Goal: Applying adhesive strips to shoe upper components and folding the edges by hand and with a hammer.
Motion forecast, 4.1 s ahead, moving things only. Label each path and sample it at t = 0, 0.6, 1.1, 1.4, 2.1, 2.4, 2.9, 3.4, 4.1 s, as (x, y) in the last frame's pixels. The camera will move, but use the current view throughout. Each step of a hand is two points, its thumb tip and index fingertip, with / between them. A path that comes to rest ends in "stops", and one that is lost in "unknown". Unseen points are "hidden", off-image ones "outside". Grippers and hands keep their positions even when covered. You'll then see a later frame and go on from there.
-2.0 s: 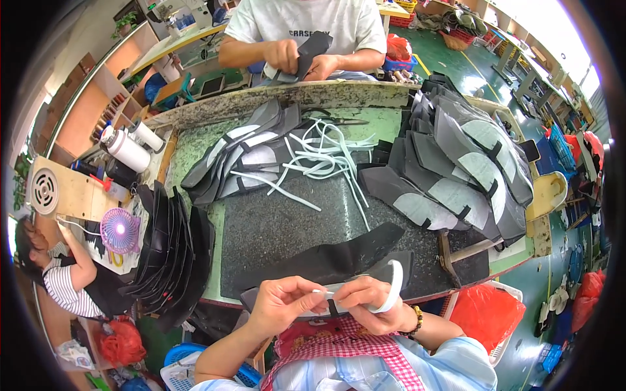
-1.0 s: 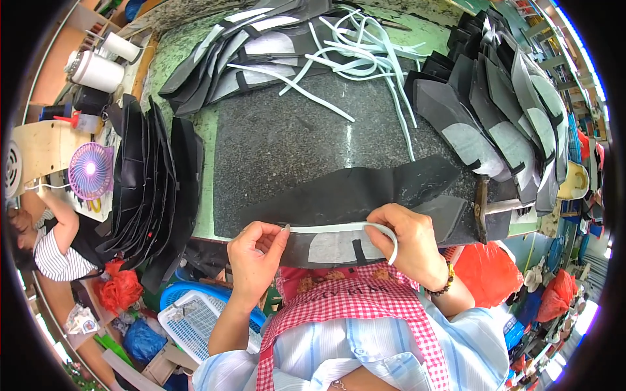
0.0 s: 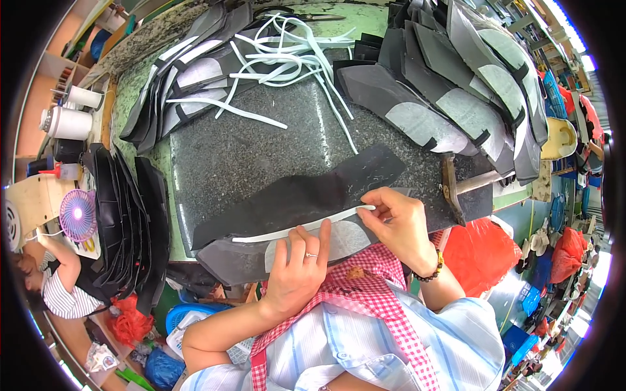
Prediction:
black and grey shoe upper: (305, 215) (302, 213) (306, 238) (299, 238) (316, 223) (328, 222) (320, 223) (319, 228) (325, 238)
white adhesive foam strip: (305, 227) (351, 218) (246, 239) (246, 236) (290, 229) (287, 219) (288, 215) (284, 217) hidden
left hand: (312, 251)/(323, 221) (340, 215)/(339, 171) (339, 243)/(348, 222) (340, 243)/(349, 222) (284, 268)/(287, 244) (297, 258)/(304, 233) (291, 255)/(270, 225) (296, 261)/(269, 222) (235, 227)/(227, 223)
right hand: (360, 210)/(363, 198) (386, 230)/(379, 217) (405, 211)/(398, 187) (405, 220)/(378, 207) (323, 245)/(306, 188) (231, 188)/(247, 173) (335, 244)/(321, 214) (316, 240)/(301, 213) (300, 276)/(293, 246)

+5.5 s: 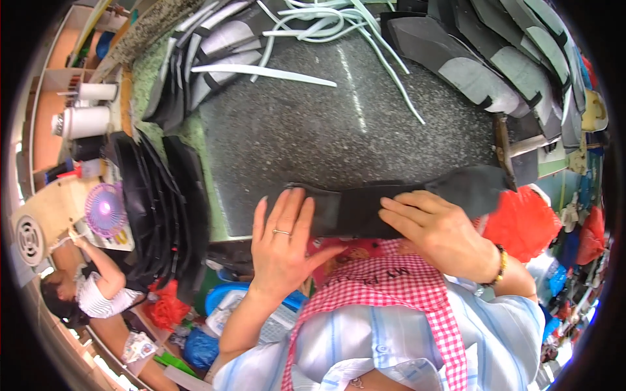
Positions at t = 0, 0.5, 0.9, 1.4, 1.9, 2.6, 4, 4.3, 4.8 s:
black and grey shoe upper: (364, 211) (377, 207) (371, 202) (388, 193) (149, 196) hidden hidden hidden hidden
black and grey shoe upper: hidden hidden hidden (177, 46) (177, 46) (186, 34) (377, 176) (371, 182) (371, 182)
white adhesive foam strip: (266, 72) (266, 72) (266, 72) (266, 72) (266, 72) (434, 142) (481, 257) (460, 228) (443, 230)
left hand: (332, 243)/(318, 204) (353, 236)/(362, 209) (330, 224)/(340, 203) (376, 228)/(377, 211) (139, 209)/(146, 207) (166, 67)/(169, 37) (383, 235)/(388, 215) (363, 235)/(350, 218) (364, 214)/(362, 205)
right hand: (405, 241)/(388, 213) (436, 235)/(420, 210) (395, 224)/(366, 199) (408, 220)/(403, 209) (331, 114)/(319, 88) (427, 148)/(423, 148) (471, 235)/(439, 251) (452, 218)/(424, 229) (436, 221)/(414, 234)

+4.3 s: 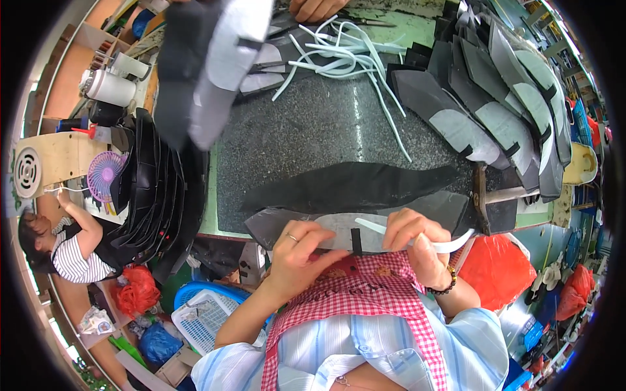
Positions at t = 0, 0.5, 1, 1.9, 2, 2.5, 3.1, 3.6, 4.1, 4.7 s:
black and grey shoe upper: (354, 205) (354, 206) (356, 205) (352, 206) (352, 206) (352, 206) (351, 210) (350, 208) (348, 205) (350, 225)
white adhesive foam strip: (421, 242) (405, 242) (431, 238) (364, 246) (352, 232) (352, 216) (357, 213) (357, 211) (398, 209) (301, 215)
left hand: (338, 252)/(330, 234) (343, 234)/(342, 225) (343, 281)/(338, 263) (284, 231)/(280, 230) (280, 225)/(276, 223) (286, 219)/(281, 218) (346, 261)/(349, 232) (355, 246)/(369, 214) (382, 240)/(387, 191) (378, 235)/(394, 212)
right hand: (417, 239)/(392, 249) (403, 239)/(382, 251) (399, 227)/(381, 237) (367, 248)/(363, 239) (363, 242)/(361, 230) (366, 224)/(368, 211) (385, 223)/(389, 212) (408, 212)/(413, 203) (414, 209)/(429, 197) (438, 214)/(433, 193)

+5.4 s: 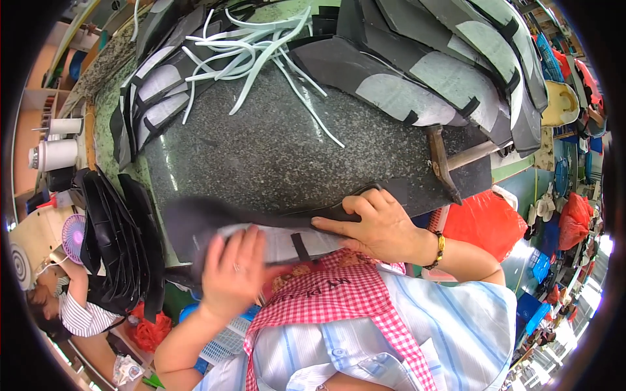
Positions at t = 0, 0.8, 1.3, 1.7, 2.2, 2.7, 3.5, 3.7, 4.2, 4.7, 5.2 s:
black and grey shoe upper: (291, 230) (290, 222) (299, 226) (308, 233) (308, 234) (306, 239) (297, 223) (300, 226) (326, 213) (324, 214) (322, 210)
white adhesive foam strip: (235, 230) (251, 220) hidden hidden hidden hidden hidden hidden hidden hidden hidden
left hand: (267, 262)/(270, 240) (258, 257)/(232, 227) (264, 257)/(241, 231) (214, 232)/(214, 230) (203, 228)/(200, 224) (204, 222)/(193, 237) (292, 260)/(295, 240) (286, 260)/(292, 241) (323, 248)/(322, 228) (329, 247)/(323, 225) (313, 247)/(309, 232)
right hand: (346, 249)/(326, 207) (260, 230)/(250, 204) (275, 249)/(254, 230) (278, 259)/(257, 234) (271, 263)/(258, 242) (271, 267)/(262, 250) (332, 261)/(308, 241) (360, 251)/(333, 234) (376, 233)/(360, 216) (373, 247)/(350, 228) (355, 241)/(333, 227)

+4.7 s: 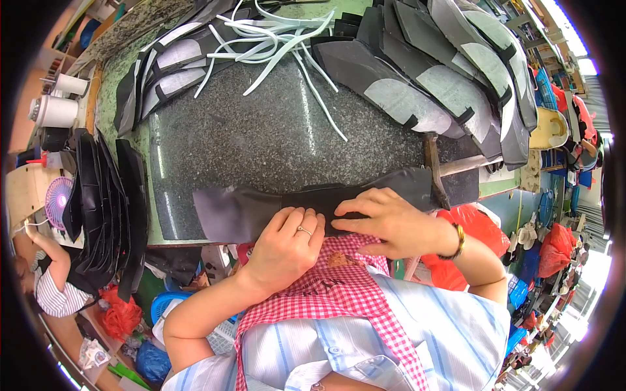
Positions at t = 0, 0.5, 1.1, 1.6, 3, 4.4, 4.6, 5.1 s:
black and grey shoe upper: (318, 205) (317, 201) (338, 207) (342, 197) (337, 205) (228, 163) (74, 192) (91, 195)
left hand: (319, 239)/(316, 216) (304, 237)/(303, 220) (262, 229)/(254, 235) (253, 215)/(248, 198) (235, 195)/(244, 204) (220, 199)/(218, 188) (78, 192)/(77, 196) (93, 214)/(90, 204)
right hand: (363, 243)/(343, 221) (346, 235)/(327, 218) (277, 222)/(270, 210) (281, 182)/(288, 177) (281, 238)/(268, 219) (439, 159)/(440, 140) (374, 163)/(368, 155) (350, 175)/(343, 170)

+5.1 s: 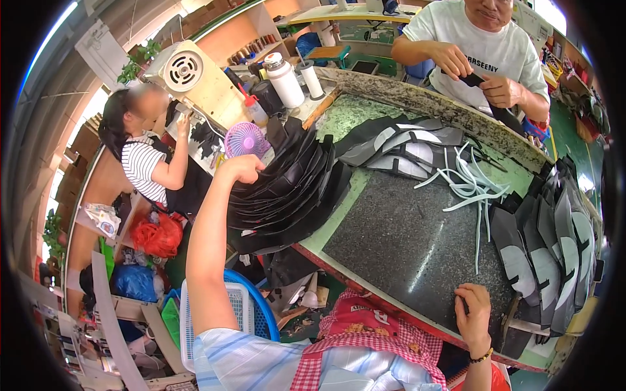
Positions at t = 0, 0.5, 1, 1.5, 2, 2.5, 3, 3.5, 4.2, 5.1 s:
black and grey shoe upper: (269, 166) (286, 156) (283, 173) hidden hidden hidden hidden hidden hidden hidden
black and grey shoe upper: (396, 140) (396, 140) (396, 140) (406, 138) (450, 169) (416, 269) (429, 279) stops
white adhesive foam strip: hidden hidden hidden (475, 178) (532, 171) (505, 244) (440, 310) (433, 300) (431, 297) (425, 294)
left hand: (260, 178)/(261, 170) (288, 142)/(273, 142) (283, 172)/(281, 169) (388, 144)/(387, 118) (416, 200)/(428, 178) (398, 304)/(408, 294) (404, 296)/(410, 286) (375, 282)/(372, 280) (381, 286)/(382, 279) (375, 278)/(372, 275)
right hand: (459, 299)/(459, 293) (441, 298)/(438, 293) (443, 273)/(442, 264) (476, 181)/(479, 179) (528, 178)/(522, 174) (516, 228)/(505, 219) (450, 300)/(436, 290) (432, 304)/(435, 296) (432, 304)/(438, 296) (434, 297)/(441, 293)

